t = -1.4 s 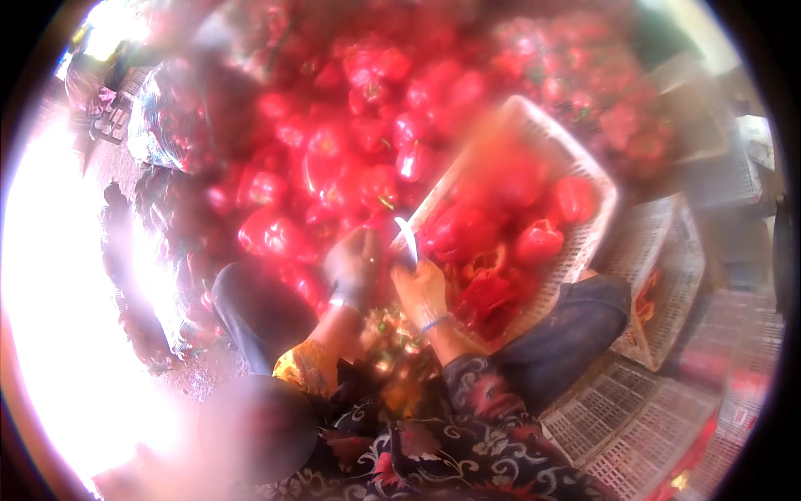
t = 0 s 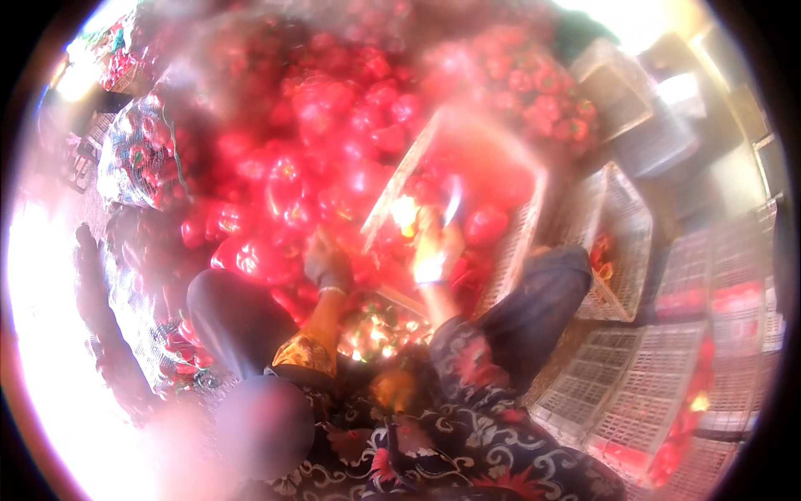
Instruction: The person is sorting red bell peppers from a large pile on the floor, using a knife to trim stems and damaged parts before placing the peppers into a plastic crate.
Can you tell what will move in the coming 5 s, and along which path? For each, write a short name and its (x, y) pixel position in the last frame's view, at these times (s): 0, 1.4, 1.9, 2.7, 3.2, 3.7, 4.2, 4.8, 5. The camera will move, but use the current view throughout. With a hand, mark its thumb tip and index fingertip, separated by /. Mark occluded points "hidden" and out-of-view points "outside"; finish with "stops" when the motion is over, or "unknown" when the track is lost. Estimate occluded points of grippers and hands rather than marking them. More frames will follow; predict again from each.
small curved knife: (451, 210) (490, 232) (481, 242) (479, 252) (400, 235) (375, 246) (383, 243) (450, 201) (445, 252)
red bell pepper: (357, 266) (422, 229) hidden hidden hidden hidden hidden hidden hidden
red bell pepper: hidden hidden hidden (318, 271) (317, 256) (341, 261) (355, 263) (360, 256) (354, 264)
pale pepper core with stem: hidden hidden hidden hidden hidden hidden hidden (424, 212) (411, 269)
left hand: (319, 225)/(327, 233) (437, 249)/(442, 244) (317, 243)/(314, 240) (330, 259)/(314, 259) (325, 268)/(313, 262) (338, 264)/(312, 232) (373, 274)/(340, 238) (373, 252)/(345, 233) (347, 240)/(340, 231)
right hand: (422, 216)/(415, 224) (480, 233)/(483, 241) (472, 244)/(477, 248) (465, 253)/(464, 263) (387, 250)/(383, 246) (377, 263)/(371, 258) (381, 257)/(382, 265) (438, 209)/(436, 213) (433, 263)/(431, 272)

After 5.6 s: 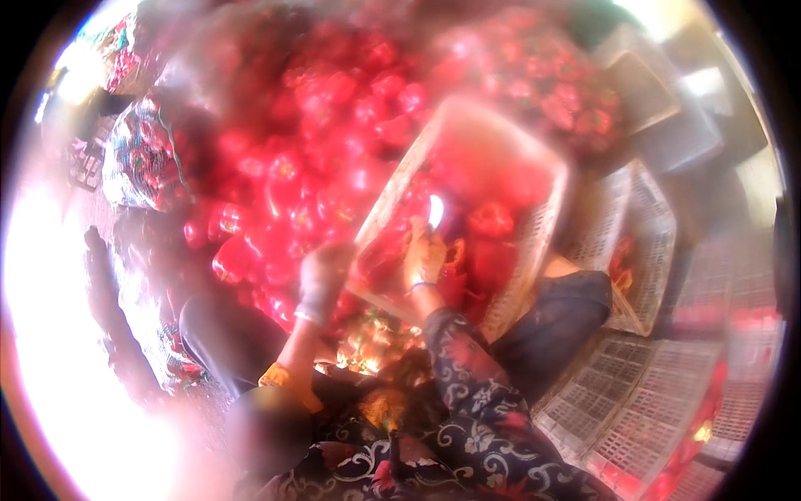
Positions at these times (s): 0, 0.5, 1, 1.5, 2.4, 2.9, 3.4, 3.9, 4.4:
small curved knife: (433, 218) hidden hidden hidden (391, 239) (369, 242) (384, 248) (394, 250) (410, 233)
red bell pepper: (235, 259) (235, 259) (235, 259) (223, 260) (341, 274) (331, 280) (340, 256) (349, 252) (345, 264)
left hand: (348, 256)/(353, 248) (301, 273)/(302, 273) (243, 256)/(240, 258) (241, 261)/(228, 260) (367, 279)/(358, 250) (346, 263)/(329, 244) (340, 236)/(336, 245) (335, 229)/(335, 231) (348, 247)/(336, 227)
right hand: (417, 224)/(416, 231) (398, 248)/(408, 252) (405, 234)/(414, 238) (406, 235)/(415, 240) (374, 254)/(375, 248) (359, 266)/(360, 262) (367, 267)/(366, 263) (381, 261)/(381, 266) (400, 236)/(399, 238)

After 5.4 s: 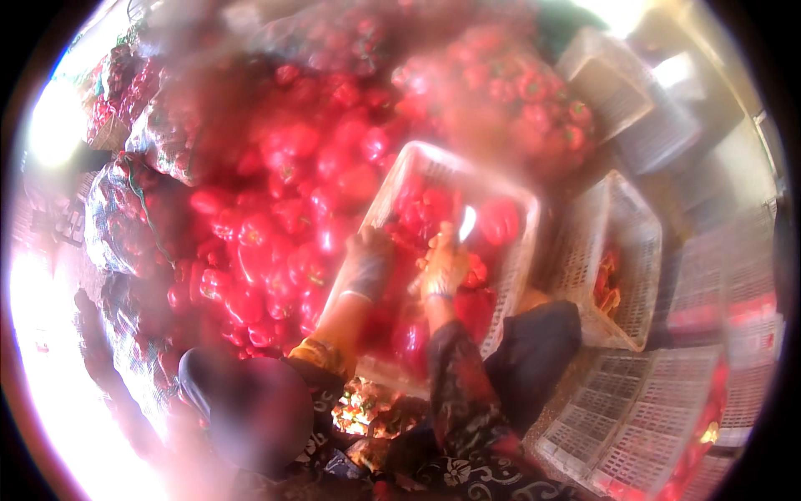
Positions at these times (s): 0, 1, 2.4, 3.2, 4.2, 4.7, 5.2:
small curved knife: (464, 229) hidden (353, 299) (365, 340) (503, 222) (477, 207) (432, 236)
red bell pepper: hidden (344, 237) (319, 343) (327, 325) (290, 333) (404, 235) (408, 261)
pale pepper core with stem: hidden hidden hidden (334, 347) (451, 242) (429, 237) hidden
left hand: (389, 248)/(388, 232) (352, 233)/(317, 224) (329, 343)/(311, 313) (294, 298)/(315, 307) (252, 307)/(277, 308) (416, 230)/(408, 206) (407, 258)/(410, 264)
right hand: (445, 228)/(436, 236) (402, 223)/(406, 229) (342, 324)/(341, 327) (351, 342)/(359, 334) (477, 229)/(478, 229) (464, 222)/(452, 222) (419, 255)/(412, 252)

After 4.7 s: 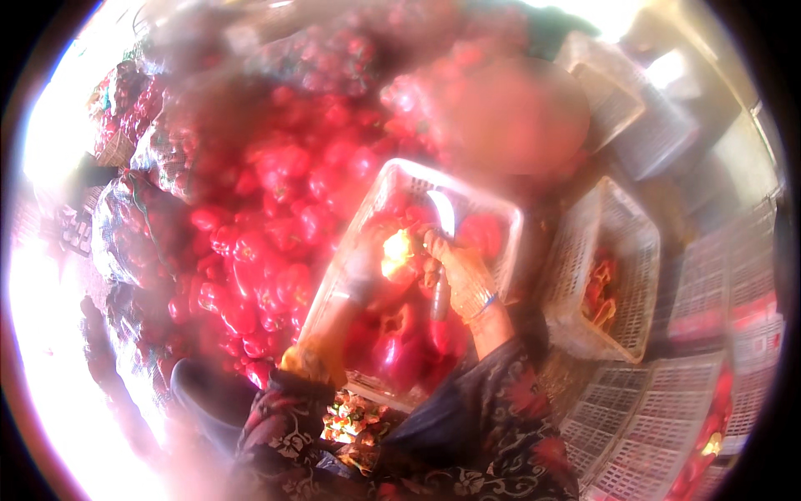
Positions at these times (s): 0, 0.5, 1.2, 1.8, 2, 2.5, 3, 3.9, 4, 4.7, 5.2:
small curved knife: (446, 220) (406, 250) (388, 273) (586, 289) (588, 272) hidden hidden (568, 276) (555, 261) (510, 249) (430, 254)
red bell pepper: (382, 250) (382, 275) (357, 267) (392, 236) (394, 233) hidden hidden hidden hidden hidden hidden
red bell pepper: hidden hidden hidden hidden hidden hidden hidden hidden hidden (280, 230) (239, 232)
trimmed red bell pepper: (481, 234) (481, 234) (481, 234) (481, 234) (481, 234) (483, 236) (486, 266) (472, 254) (462, 247) (463, 240) (463, 240)
left hand: (393, 246)/(386, 222) (380, 272)/(384, 278) (341, 246)/(341, 228) (407, 251)/(405, 231) (409, 246)/(406, 227) (489, 237)/(483, 223) (481, 251)/(471, 253) (476, 279)/(472, 276) (466, 273)/(461, 272) (298, 244)/(301, 215) (294, 257)/(279, 227)
right hand: (433, 236)/(423, 237) (394, 270)/(389, 267) (377, 297)/(376, 290) (562, 291)/(552, 282) (575, 286)/(565, 273) (566, 283)/(557, 270) (565, 286)/(557, 278) (563, 284)/(552, 275) (554, 274)/(540, 263) (492, 253)/(484, 251) (412, 262)/(409, 265)

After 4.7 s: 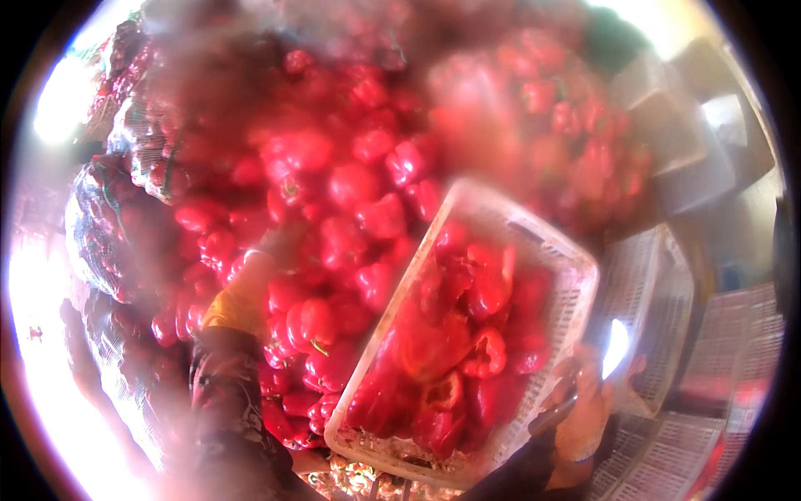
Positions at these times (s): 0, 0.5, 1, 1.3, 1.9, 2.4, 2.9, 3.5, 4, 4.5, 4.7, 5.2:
small curved knife: (612, 354) (510, 336) (360, 380) (351, 360) (365, 386) (379, 399) (414, 349) (404, 439) (646, 367) (642, 353) (581, 354) (553, 339)
red bell pepper: (285, 240) (233, 253) (320, 423) (324, 411) (331, 402) (343, 384) (351, 382) (288, 377) (494, 263) (456, 233) (465, 239) (465, 239)
left hand: (308, 261)/(313, 222) (306, 290)/(286, 249) (327, 418)/(315, 410) (336, 422)/(314, 397) (321, 389)/(320, 381) (314, 360)/(326, 356) (322, 358)/(321, 348) (282, 371)/(277, 363) (504, 258)/(529, 219) (473, 269)/(478, 227) (457, 311)/(457, 282) (315, 260)/(301, 244)
right hand: (593, 358)/(577, 344) (489, 347)/(477, 341) (338, 396)/(336, 390) (334, 382)/(335, 381) (346, 402)/(353, 396) (352, 413)/(357, 407) (390, 356)/(385, 354) (396, 459)/(402, 435) (632, 359)/(619, 356) (615, 360)/(607, 352) (560, 382)/(559, 365) (538, 372)/(541, 359)

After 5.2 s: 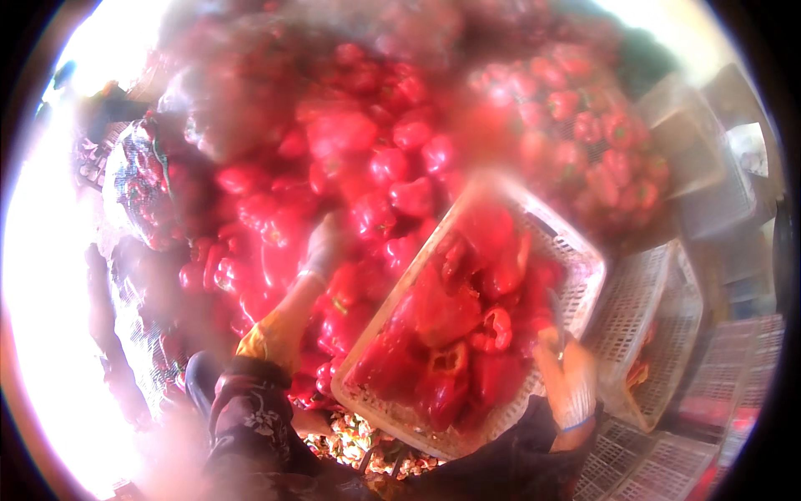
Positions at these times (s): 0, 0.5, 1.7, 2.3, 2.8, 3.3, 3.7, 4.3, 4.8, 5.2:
small curved knife: (557, 319) (542, 310) (362, 341) (365, 345) (404, 357) (399, 357) (387, 350) (354, 351) (344, 361) (374, 396)
red bell pepper: (332, 223) (368, 227) (329, 366) (328, 381) (353, 384) (361, 350) (351, 334) (343, 333) (326, 359) (361, 381)
left hand: (352, 229)/(341, 215) (360, 214)/(367, 213) (329, 354)/(331, 333) (319, 363)/(320, 338) (360, 369)/(351, 363) (345, 313)/(342, 322) (336, 300)/(339, 310) (324, 303)/(344, 302) (311, 347)/(320, 339) (345, 374)/(357, 364)
right hand: (540, 349)/(544, 339) (533, 343)/(536, 330) (354, 369)/(361, 355) (358, 375)/(364, 362) (379, 381)/(380, 372) (375, 374)/(380, 367) (369, 369)/(385, 362) (358, 381)/(358, 354) (345, 392)/(353, 363) (375, 417)/(392, 396)

